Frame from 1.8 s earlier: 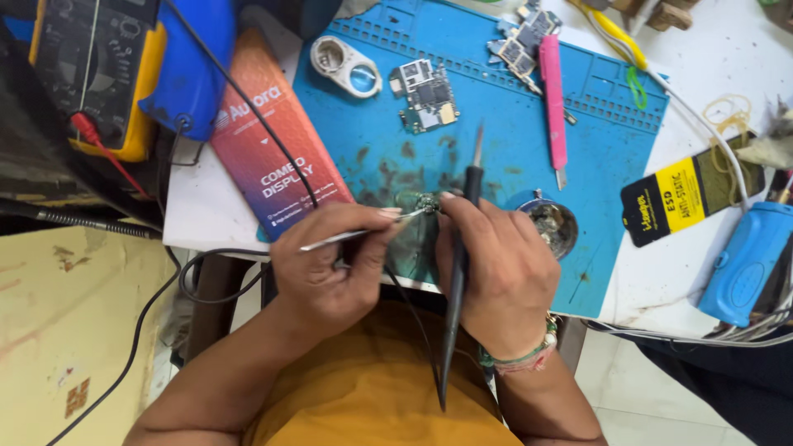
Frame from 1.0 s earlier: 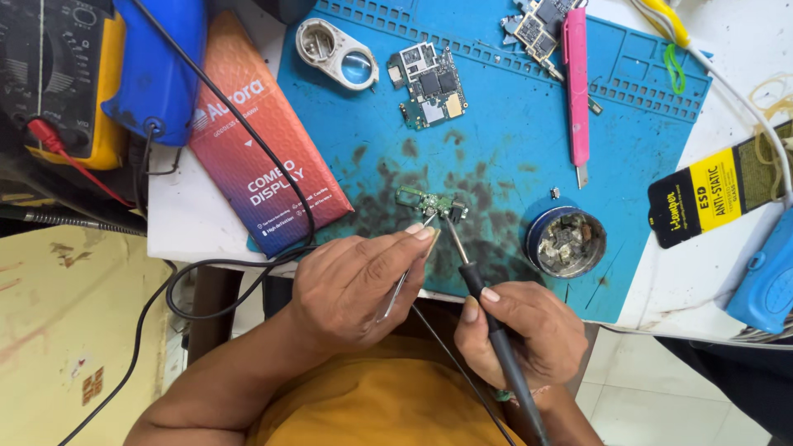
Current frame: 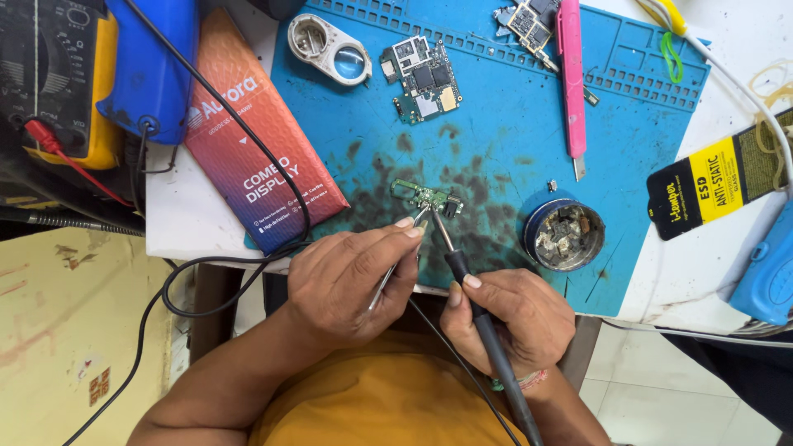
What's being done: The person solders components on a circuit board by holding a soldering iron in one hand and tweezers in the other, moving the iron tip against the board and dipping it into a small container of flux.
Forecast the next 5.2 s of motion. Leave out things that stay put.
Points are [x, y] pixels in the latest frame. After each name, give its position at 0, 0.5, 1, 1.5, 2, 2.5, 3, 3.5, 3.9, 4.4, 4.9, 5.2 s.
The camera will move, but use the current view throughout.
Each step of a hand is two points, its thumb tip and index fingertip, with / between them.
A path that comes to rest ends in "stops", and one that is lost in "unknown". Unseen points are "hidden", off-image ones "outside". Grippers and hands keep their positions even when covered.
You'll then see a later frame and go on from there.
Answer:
black soldering iron: [484, 325] [483, 326] [482, 324] [482, 326] [470, 272] [535, 323] [504, 329] [501, 323] [499, 323] [496, 322] [497, 321] [502, 326]
metal tweezers: [394, 263] [390, 258] [389, 256] [389, 254] [378, 255] [372, 243] [384, 243] stops
left hand: [410, 244]/[410, 227] [409, 243]/[407, 228] [407, 243]/[405, 228] [407, 244]/[403, 228] [399, 240]/[397, 230] [395, 237]/[390, 225] [402, 233]/[399, 223] stops
right hand: [456, 283]/[472, 280] [456, 282]/[469, 280] [455, 279]/[468, 279] [462, 280]/[473, 280] [453, 240]/[452, 209] [496, 291]/[517, 222] [474, 284]/[493, 278] [472, 280]/[485, 275] stops

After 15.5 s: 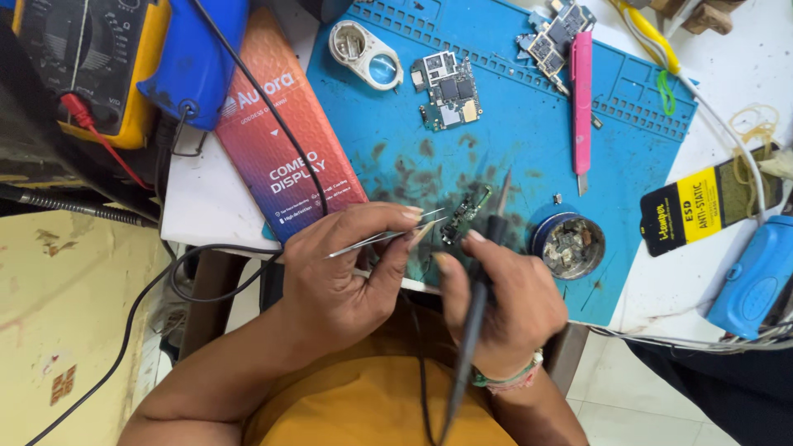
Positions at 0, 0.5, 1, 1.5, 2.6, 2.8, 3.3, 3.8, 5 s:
black soldering iron: [478, 304] [520, 325] stops
metal tweezers: [384, 235] [414, 223] stops
left hand: [412, 234]/[406, 215] [435, 224]/[435, 209] stops
right hand: [449, 258]/[485, 237] [500, 291]/[517, 283] [489, 282]/[503, 278] stops

